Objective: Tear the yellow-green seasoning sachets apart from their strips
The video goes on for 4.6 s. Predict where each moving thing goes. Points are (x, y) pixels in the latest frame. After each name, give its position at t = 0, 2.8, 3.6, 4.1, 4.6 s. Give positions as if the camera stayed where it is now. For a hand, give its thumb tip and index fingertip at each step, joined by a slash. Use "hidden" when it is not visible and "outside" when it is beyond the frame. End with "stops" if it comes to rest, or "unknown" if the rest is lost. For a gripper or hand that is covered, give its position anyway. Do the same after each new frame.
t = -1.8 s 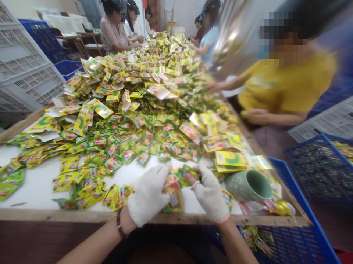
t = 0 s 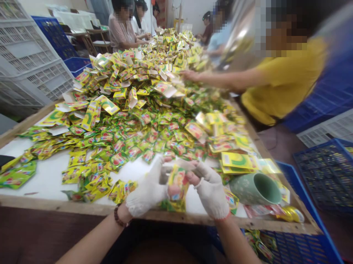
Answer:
small yellow printed carton: (176, 181) (244, 221) hidden hidden hidden
left hand: (183, 187)/(179, 165) (229, 222)/(239, 221) (157, 162)/(163, 155) (153, 165)/(163, 159) (161, 178)/(168, 178)
right hand: (187, 173)/(184, 165) (269, 232)/(260, 216) (191, 148)/(187, 144) (187, 155)/(188, 153) (185, 160)/(183, 155)

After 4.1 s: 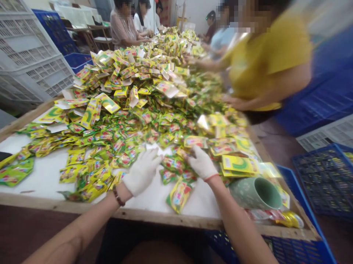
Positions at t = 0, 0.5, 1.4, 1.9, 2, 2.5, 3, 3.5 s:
small yellow printed carton: (180, 196) (180, 196) (180, 196) (180, 196) (180, 196) (170, 193) (166, 193) (163, 194)
bunch of yellow-green sachets: hidden hidden (182, 159) (183, 162) (179, 165) (194, 179) (188, 187) (187, 188)
left hand: (153, 166)/(163, 160) (160, 179)/(168, 180) (165, 161)/(162, 160) unknown
right hand: (187, 156)/(188, 154) (185, 161)/(183, 156) (186, 160)/(190, 156) (186, 161)/(194, 164) (183, 162)/(192, 167) (191, 174)/(191, 172) (186, 183)/(187, 179) (185, 185)/(184, 181)

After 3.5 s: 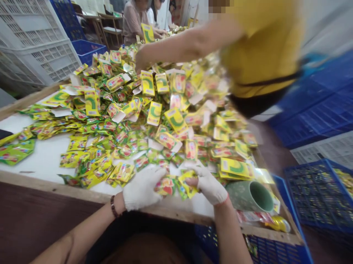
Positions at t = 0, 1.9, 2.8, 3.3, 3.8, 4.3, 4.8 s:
small yellow printed carton: (164, 186) (164, 183) (162, 192) (161, 192) (161, 192) (161, 192) (174, 191)
left hand: (161, 192)/(167, 177) (161, 180)/(162, 170) (166, 178)/(163, 181) (161, 182)/(162, 188) (162, 185)/(162, 192) (159, 189)/(163, 192) (156, 178)/(160, 174)
right hand: (185, 181)/(183, 177) (176, 177)/(173, 170) (170, 181)/(169, 183) (172, 188)/(168, 184) (173, 191)/(167, 190) (176, 195)/(165, 195) (187, 180)/(182, 178)

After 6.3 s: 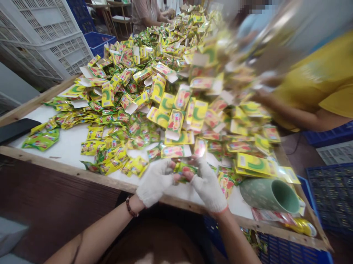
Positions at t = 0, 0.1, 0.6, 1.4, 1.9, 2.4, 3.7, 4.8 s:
small yellow printed carton: (173, 152) (173, 152) (173, 163) (176, 174) (178, 170) (178, 180) (179, 184) (192, 189)
bunch of yellow-green sachets: (185, 171) (186, 174) (200, 163) (188, 173) hidden hidden hidden hidden
bunch of yellow-green sachets: hidden hidden hidden hidden hidden hidden (208, 170) (194, 172)
left hand: (183, 176)/(177, 172) (183, 172)/(180, 173) (173, 164)/(173, 154) (176, 175)/(176, 162) (180, 176)/(178, 164) (173, 174)/(175, 163) (172, 176)/(180, 176) (142, 162)/(141, 165)
right hand: (185, 172)/(186, 162) (187, 172)/(185, 165) (200, 162)/(201, 153) (187, 168)/(188, 170) (184, 176)/(179, 176) (190, 172)/(188, 164) (188, 178)/(182, 174) (195, 169)/(191, 161)

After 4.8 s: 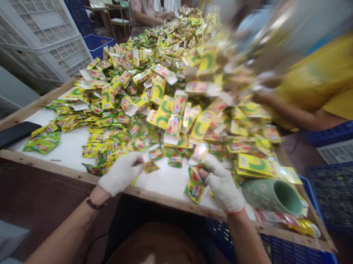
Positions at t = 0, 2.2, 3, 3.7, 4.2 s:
small yellow printed carton: (174, 126) (176, 171) (174, 174) (174, 173) (176, 177)
bunch of yellow-green sachets: (196, 174) (191, 169) (189, 171) (190, 170) (187, 174)
left hand: (144, 164)/(142, 167) (169, 177)/(175, 163) (168, 177)/(175, 163) (172, 177)/(173, 163) (171, 180)/(176, 167)
right hand: (197, 170)/(193, 162) (192, 166)/(195, 161) (195, 170)/(191, 171) (195, 171)/(193, 176) (190, 175)/(192, 184)

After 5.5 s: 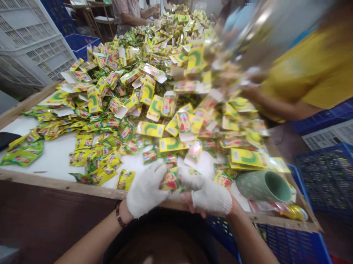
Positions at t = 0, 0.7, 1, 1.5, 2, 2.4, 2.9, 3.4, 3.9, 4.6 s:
small yellow printed carton: (171, 180) (170, 176) (165, 184) (164, 186) (165, 187) (172, 183) (172, 187) stops
small yellow printed carton: (151, 129) (151, 129) (151, 129) (151, 129) (151, 129) (151, 129) (151, 129) (151, 129) (151, 129) (150, 157)
bunch of yellow-green sachets: hidden hidden hidden hidden hidden hidden (170, 158) (168, 170) (176, 165) (174, 163)
left hand: (165, 185)/(171, 170) (170, 175)/(169, 169) (164, 176)/(163, 170) (161, 173)/(163, 175) (158, 183)/(165, 182) (141, 157)/(143, 158) (127, 174)/(128, 173) (161, 167)/(154, 170) (168, 163)/(163, 162) (153, 165)/(142, 139)
right hand: (181, 197)/(172, 185) (178, 173)/(184, 167) (175, 177)/(171, 172) (171, 177)/(167, 175) (176, 188)/(165, 179) (180, 165)/(183, 175) (177, 161)/(175, 157) (174, 168)/(181, 175) (174, 165)/(177, 166) (176, 162)/(171, 154)

